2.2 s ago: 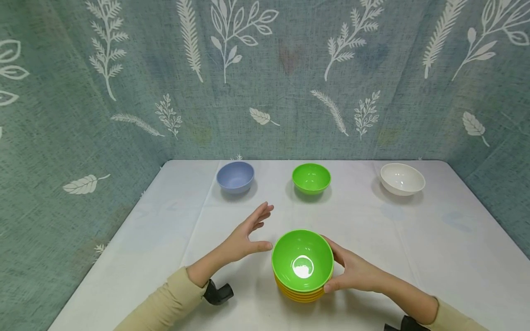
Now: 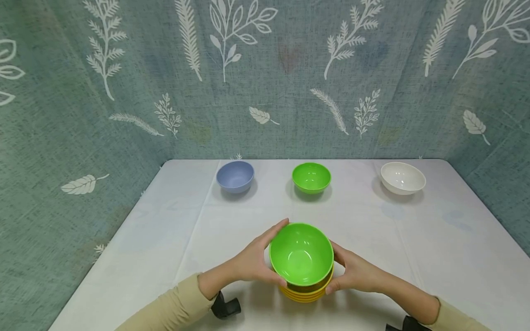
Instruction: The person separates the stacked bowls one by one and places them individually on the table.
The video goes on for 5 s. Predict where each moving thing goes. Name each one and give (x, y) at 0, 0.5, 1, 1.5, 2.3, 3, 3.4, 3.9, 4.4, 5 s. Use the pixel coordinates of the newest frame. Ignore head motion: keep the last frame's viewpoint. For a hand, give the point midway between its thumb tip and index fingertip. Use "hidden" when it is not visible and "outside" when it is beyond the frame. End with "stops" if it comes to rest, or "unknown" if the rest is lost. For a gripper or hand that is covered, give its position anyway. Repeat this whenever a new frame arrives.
green plastic bowl: (301, 255) (291, 240) (275, 229) (255, 213) (223, 193) (207, 183) (201, 179) (196, 177) (193, 180) (192, 186)
left hand: (277, 248) (269, 235) (253, 226) (234, 212) (202, 194) (186, 183) (181, 179) (176, 177) (175, 180) (174, 184)

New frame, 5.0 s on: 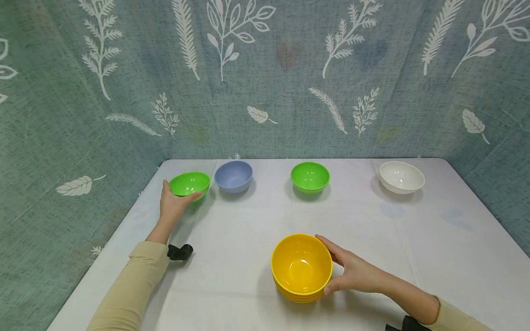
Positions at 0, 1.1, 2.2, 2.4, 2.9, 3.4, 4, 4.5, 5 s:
left hand: (171, 184) (169, 185) (169, 183) (170, 183) (166, 184) (166, 185) (177, 189) (201, 196) (234, 215)

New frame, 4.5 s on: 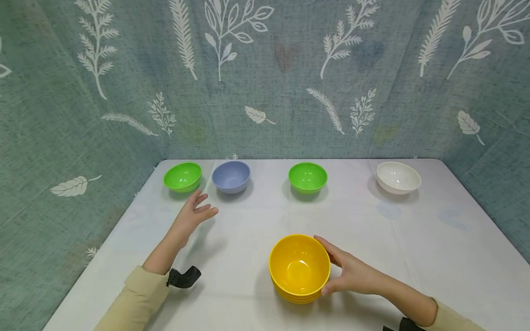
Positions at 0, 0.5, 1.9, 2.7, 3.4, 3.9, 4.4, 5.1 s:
yellow plastic bowl: (300, 265) (300, 265) (299, 264) (299, 263) (317, 242) (341, 227) (369, 217) (397, 210)
left hand: (198, 197) (232, 216) (277, 263) stops
right hand: (305, 259) (306, 260) (300, 261) (301, 259) (318, 239) (341, 226) (370, 217) (399, 211)

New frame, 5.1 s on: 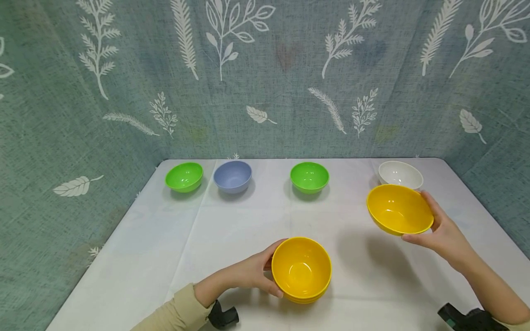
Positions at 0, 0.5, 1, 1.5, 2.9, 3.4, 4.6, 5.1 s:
yellow plastic bowl: (400, 210) (410, 212) (415, 215) (418, 219) stops
right hand: (402, 210) (412, 212) (416, 214) (419, 217) (423, 223) (421, 221) (378, 221) (351, 230)

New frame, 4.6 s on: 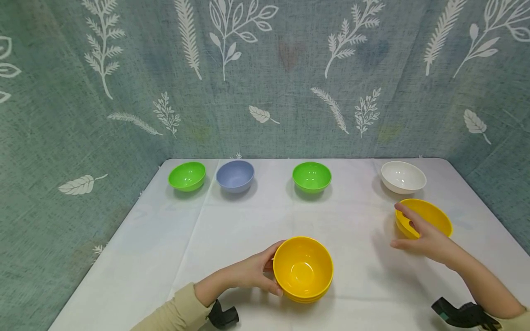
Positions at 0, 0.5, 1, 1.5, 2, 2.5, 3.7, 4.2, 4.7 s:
yellow plastic bowl: (303, 268) (303, 268) (303, 268) (303, 268) (303, 268) (303, 268) (304, 265) (311, 248) (316, 229)
right hand: (381, 221) (353, 229) (333, 243) (315, 255) (306, 261) (302, 266) (303, 263) (310, 245) (315, 229)

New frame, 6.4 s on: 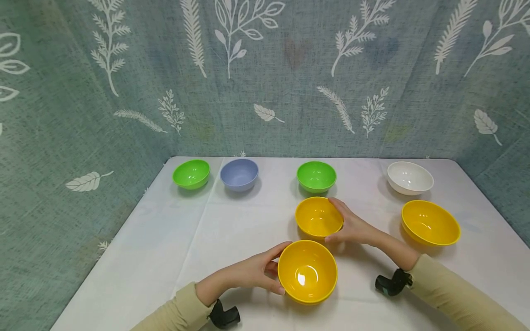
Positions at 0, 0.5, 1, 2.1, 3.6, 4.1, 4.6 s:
right hand: (316, 217) (316, 217) (319, 217) (322, 247) (310, 267) stops

